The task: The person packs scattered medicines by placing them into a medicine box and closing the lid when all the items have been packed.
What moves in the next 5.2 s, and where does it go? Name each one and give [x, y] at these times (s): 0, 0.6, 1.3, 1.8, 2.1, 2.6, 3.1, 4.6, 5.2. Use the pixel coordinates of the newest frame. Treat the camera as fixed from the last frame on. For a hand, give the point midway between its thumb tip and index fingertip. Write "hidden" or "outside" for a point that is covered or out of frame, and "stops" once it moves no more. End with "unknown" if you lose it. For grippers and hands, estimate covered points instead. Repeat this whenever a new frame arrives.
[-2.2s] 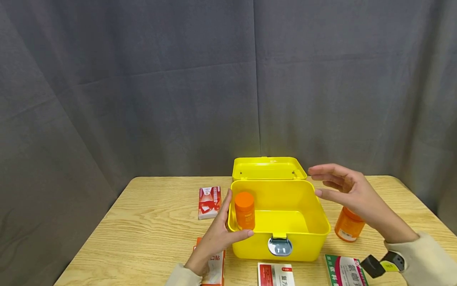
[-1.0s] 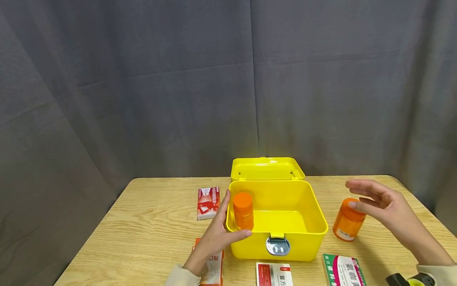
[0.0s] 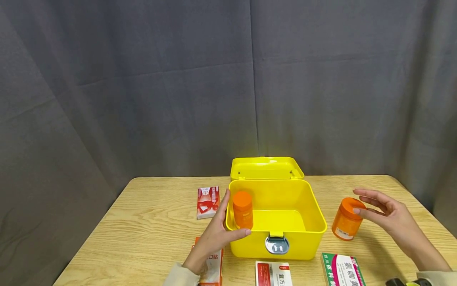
orange pill bottle with white label: [348, 219] [348, 219] [349, 219] [348, 219] [349, 220] [348, 219] [351, 217] [361, 210] [357, 207]
right hand: [348, 197] [347, 204] [347, 204] [345, 204] [345, 204] [346, 204] [349, 202] [359, 195] [357, 190]

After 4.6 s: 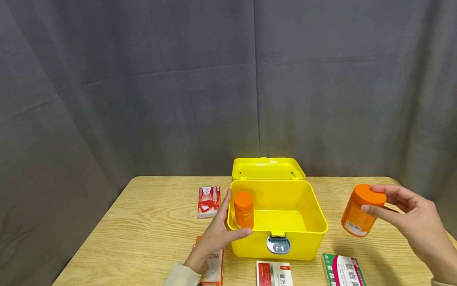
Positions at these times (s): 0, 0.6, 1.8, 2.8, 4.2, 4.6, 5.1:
orange pill bottle with white label: [362, 211] [359, 207] [325, 197] [303, 198] [274, 201] [265, 203] [255, 206]
right hand: [361, 196] [358, 190] [323, 182] [301, 182] [274, 187] [264, 189] [254, 195]

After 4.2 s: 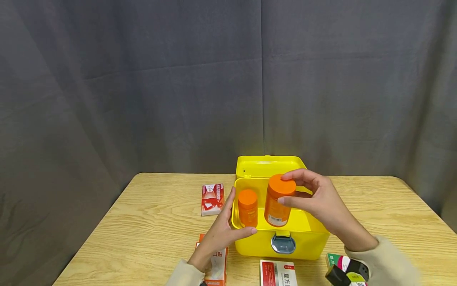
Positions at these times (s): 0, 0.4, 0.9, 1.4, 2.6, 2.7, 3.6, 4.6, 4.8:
orange pill bottle with white label: [279, 200] [270, 202] [260, 205] [255, 209] [251, 214] [251, 214] [251, 217] stops
right hand: [279, 186] [269, 188] [259, 194] [254, 199] [251, 210] [250, 210] [251, 215] stops

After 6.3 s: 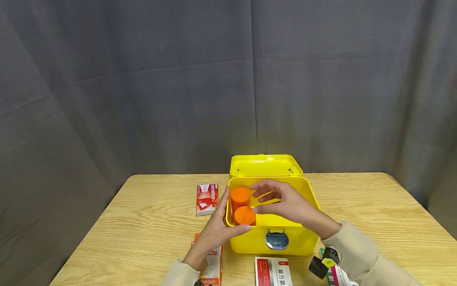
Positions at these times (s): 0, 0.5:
right hand: [253, 196] [265, 186]

